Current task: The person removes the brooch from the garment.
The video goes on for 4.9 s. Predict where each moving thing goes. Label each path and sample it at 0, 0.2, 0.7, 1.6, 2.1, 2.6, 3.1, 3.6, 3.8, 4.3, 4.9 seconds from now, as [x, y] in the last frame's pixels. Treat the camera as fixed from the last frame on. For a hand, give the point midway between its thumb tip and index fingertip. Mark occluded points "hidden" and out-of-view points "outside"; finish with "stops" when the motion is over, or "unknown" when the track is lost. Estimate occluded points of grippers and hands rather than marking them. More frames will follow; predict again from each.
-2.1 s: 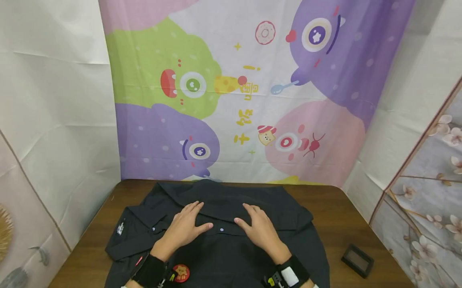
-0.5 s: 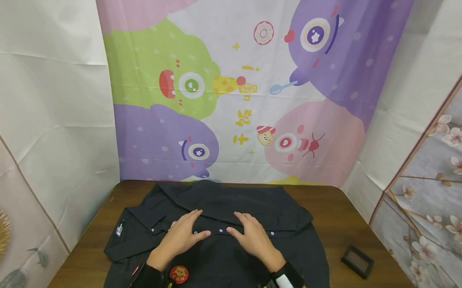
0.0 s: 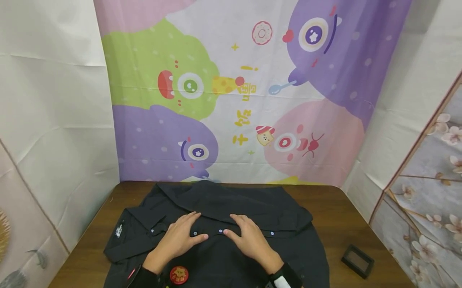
right hand: [225, 219] [223, 221] [220, 223] [215, 227] [213, 229] [211, 231] [208, 233] [205, 236] [204, 237] [202, 239] [200, 243]

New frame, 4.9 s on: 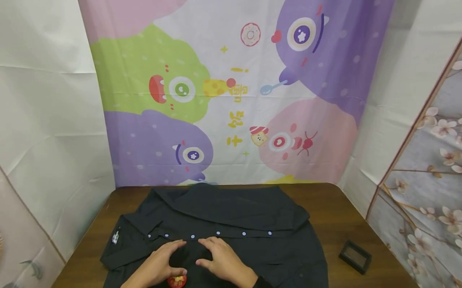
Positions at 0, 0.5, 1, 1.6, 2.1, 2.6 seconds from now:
left hand: [188, 252] [186, 254] [185, 258] [182, 262] [181, 265] [179, 267]
right hand: [197, 246] [195, 248] [194, 251] [191, 253] [188, 257] [186, 261]

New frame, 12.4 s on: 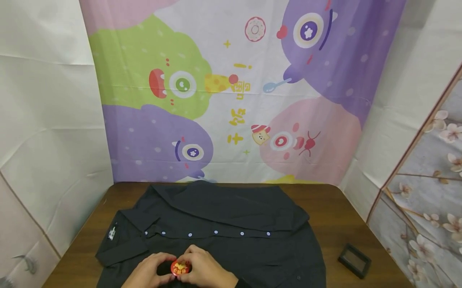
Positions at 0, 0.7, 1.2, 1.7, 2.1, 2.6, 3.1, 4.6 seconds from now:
round red and gold brooch: [181, 268] [181, 265] [180, 264] [180, 262] [180, 260] [181, 258] stops
left hand: [177, 262] [179, 261] [178, 260] [178, 258] [179, 256] [179, 254] stops
right hand: [178, 265] [179, 262] [178, 262] [179, 260] [179, 259] [180, 257] [180, 255] [181, 252]

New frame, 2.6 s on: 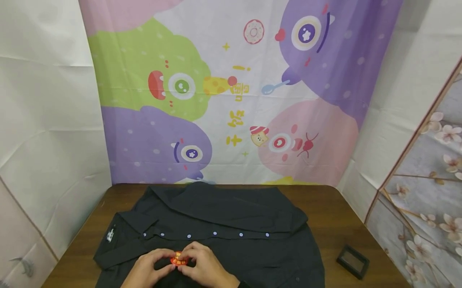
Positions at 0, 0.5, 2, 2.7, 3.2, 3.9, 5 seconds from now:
round red and gold brooch: [180, 259] [179, 259] [180, 257] [183, 254] [184, 252] [185, 250] [186, 248]
left hand: [178, 255] [178, 254] [179, 252] [179, 248] [180, 247] [181, 245] [182, 243]
right hand: [179, 258] [179, 257] [180, 254] [180, 252] [182, 250] [182, 249] [184, 245]

